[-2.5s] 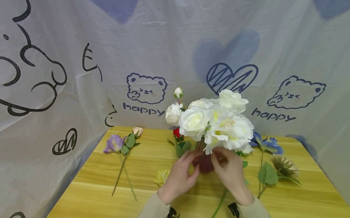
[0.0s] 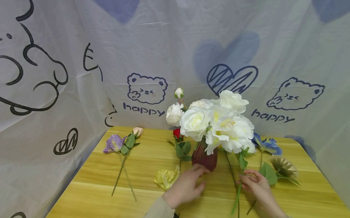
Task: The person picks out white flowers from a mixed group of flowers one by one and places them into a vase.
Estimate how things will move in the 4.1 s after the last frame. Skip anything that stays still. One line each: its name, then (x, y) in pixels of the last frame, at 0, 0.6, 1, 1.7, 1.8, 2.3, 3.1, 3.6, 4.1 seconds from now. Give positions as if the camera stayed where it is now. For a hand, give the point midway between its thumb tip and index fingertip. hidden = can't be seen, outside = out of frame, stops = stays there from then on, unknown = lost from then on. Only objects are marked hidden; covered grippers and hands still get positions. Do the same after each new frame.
white rose with leafy green stem: (242, 167) (242, 167) (250, 161) (298, 123) (306, 124) (308, 143) (281, 114) (249, 116) (237, 118)
left hand: (204, 173) (207, 169) (215, 165) (221, 152) (220, 150) (215, 140) (213, 138) (212, 136) (208, 143)
right hand: (235, 171) (237, 172) (241, 165) (255, 144) (258, 141) (262, 134) (231, 129) (218, 131) (214, 138)

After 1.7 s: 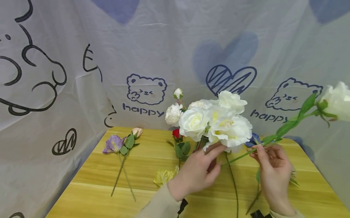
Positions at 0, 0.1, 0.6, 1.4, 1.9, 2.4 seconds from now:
white rose with leafy green stem: (293, 123) (301, 124) (302, 142) (278, 114) (247, 117) (237, 119)
left hand: (220, 152) (219, 150) (214, 141) (212, 138) (211, 137) (207, 143)
right hand: (254, 145) (256, 141) (261, 134) (229, 129) (217, 132) (213, 138)

